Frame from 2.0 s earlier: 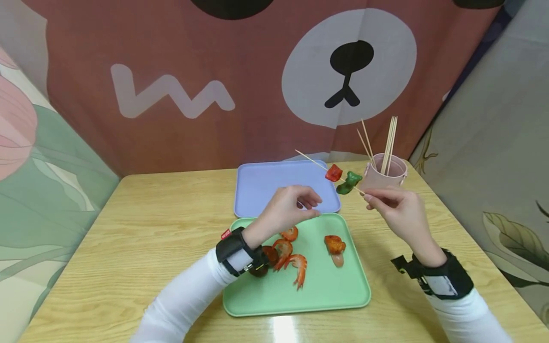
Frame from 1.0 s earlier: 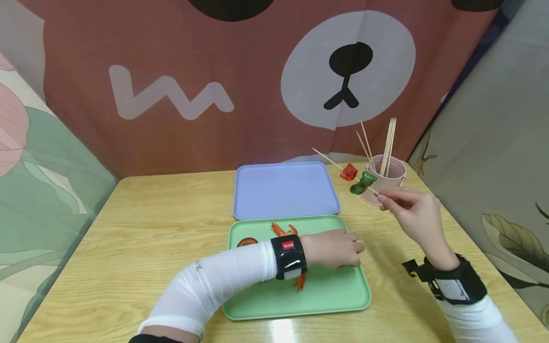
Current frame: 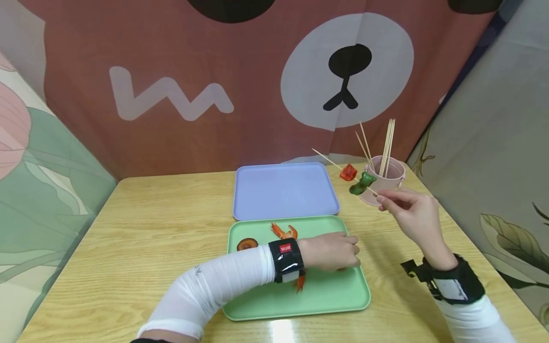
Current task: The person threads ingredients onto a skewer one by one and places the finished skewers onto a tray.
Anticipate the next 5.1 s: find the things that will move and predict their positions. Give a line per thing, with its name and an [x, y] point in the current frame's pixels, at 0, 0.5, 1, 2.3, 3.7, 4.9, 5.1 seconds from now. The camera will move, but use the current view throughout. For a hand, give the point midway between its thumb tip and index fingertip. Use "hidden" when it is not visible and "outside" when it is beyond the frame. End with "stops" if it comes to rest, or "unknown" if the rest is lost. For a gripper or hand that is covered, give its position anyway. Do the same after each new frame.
wooden skewer: [346, 172] [345, 172] [346, 172] [339, 176] [317, 187] stops
red pepper piece: [347, 172] [348, 173] [348, 173] [341, 177] [323, 189] stops
green pepper piece: [363, 183] [362, 183] [362, 183] [356, 187] [339, 197] stops
small orange slice: hidden [340, 265] hidden [287, 184] [275, 166] [287, 173] [294, 175]
left hand: [349, 270] [344, 268] [333, 242] [286, 184] [274, 169] [285, 175] [292, 179]
right hand: [381, 196] [381, 196] [381, 196] [376, 200] [360, 210] stops

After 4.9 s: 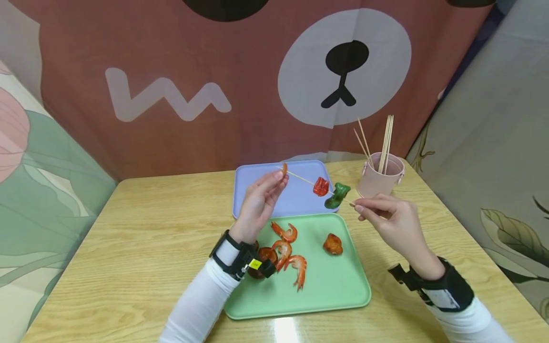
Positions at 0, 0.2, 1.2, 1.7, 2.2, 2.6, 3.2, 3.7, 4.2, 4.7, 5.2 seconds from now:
wooden skewer: [316, 186] [316, 186] [314, 190] [314, 190] [320, 187] [332, 179] [342, 176] [342, 176] [344, 173] stops
red pepper piece: [321, 188] [321, 187] [321, 192] [323, 192] [327, 189] [340, 182] [347, 178] [346, 178] [350, 176] stops
green pepper piece: [337, 195] [337, 196] [334, 199] [335, 198] [340, 196] [352, 190] [358, 185] [357, 185] [360, 183] stops
small orange slice: [285, 171] [292, 174] [313, 189] [312, 188] [316, 187] [330, 179] [337, 174] [337, 174] [340, 172] stops
orange chicken chunk: [333, 245] [333, 245] [333, 245] [333, 245] [333, 245] [333, 245] [333, 245] [337, 245] [338, 238] [329, 206] [305, 181]
left hand: [283, 174] [290, 178] [311, 192] [310, 190] [301, 188] [327, 222] [342, 245] [338, 249] [340, 243] [335, 208] [308, 179]
right hand: [360, 208] [360, 208] [357, 211] [358, 211] [362, 209] [372, 202] [377, 197] [377, 196] [380, 194] stops

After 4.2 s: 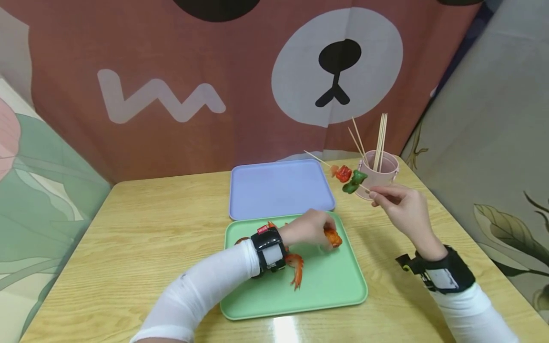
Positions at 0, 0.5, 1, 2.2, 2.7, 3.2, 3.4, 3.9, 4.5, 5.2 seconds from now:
wooden skewer: [338, 171] [340, 169] [337, 169] [306, 182] stops
red pepper piece: [344, 174] [345, 172] [343, 172] [314, 185] stops
green pepper piece: [354, 182] [357, 180] [354, 180] [328, 192] stops
small orange slice: [335, 171] [337, 168] [333, 169] [304, 182] stops
orange chicken chunk: [333, 237] [322, 205] [298, 181] [257, 157] [258, 156] [261, 157] [261, 157] [260, 159] [260, 159] [291, 170]
left hand: [336, 242] [329, 207] [303, 178] [258, 156] [258, 157] [263, 158] [262, 156] [263, 154] [263, 156] [294, 170]
right hand: [374, 192] [377, 191] [375, 193] [350, 205] [349, 203] [349, 204] [348, 205] [348, 205] [348, 205] [341, 206]

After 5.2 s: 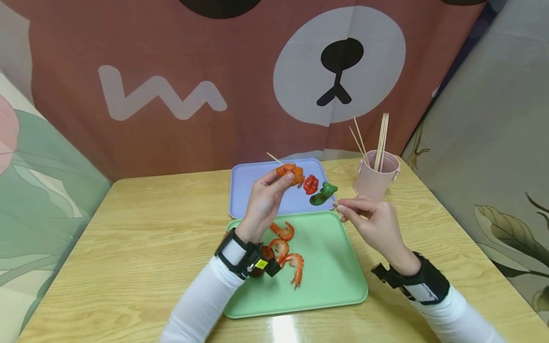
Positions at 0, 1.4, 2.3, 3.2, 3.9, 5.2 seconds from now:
wooden skewer: [303, 181] [305, 187] [305, 190] [314, 181] [314, 186] [309, 184]
red pepper piece: [311, 185] [313, 193] [311, 197] [315, 184] [313, 185] [310, 182]
green pepper piece: [323, 194] [325, 205] [320, 209] [321, 195] [318, 193] [313, 189]
orange chicken chunk: [290, 173] [296, 181] [300, 183] [310, 175] [311, 179] [306, 175]
left hand: [294, 171] [302, 179] [301, 182] [239, 179] [198, 188] [184, 195]
right hand: [340, 208] [334, 217] [327, 223] [325, 204] [321, 200] [315, 199]

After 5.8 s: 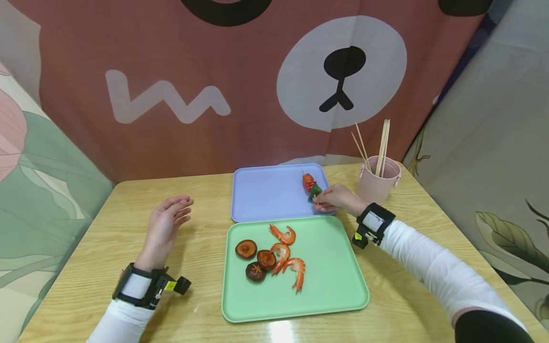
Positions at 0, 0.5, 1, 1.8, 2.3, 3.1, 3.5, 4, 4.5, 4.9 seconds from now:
left hand: [189, 198] [190, 197] [191, 198] [191, 198] [191, 198] [192, 199] [193, 199] [193, 198] [207, 189] [220, 184]
right hand: [317, 202] [317, 201] [318, 202] [318, 205] [316, 208] [318, 209] [317, 210] [318, 209] [343, 173] [365, 147]

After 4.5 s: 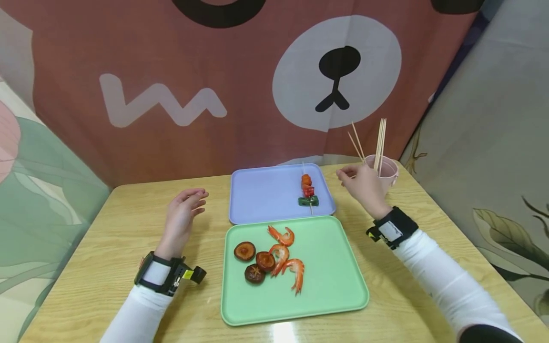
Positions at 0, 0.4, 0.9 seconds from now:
left hand: [204, 191] [217, 186] [233, 187]
right hand: [340, 173] [362, 146] [357, 141]

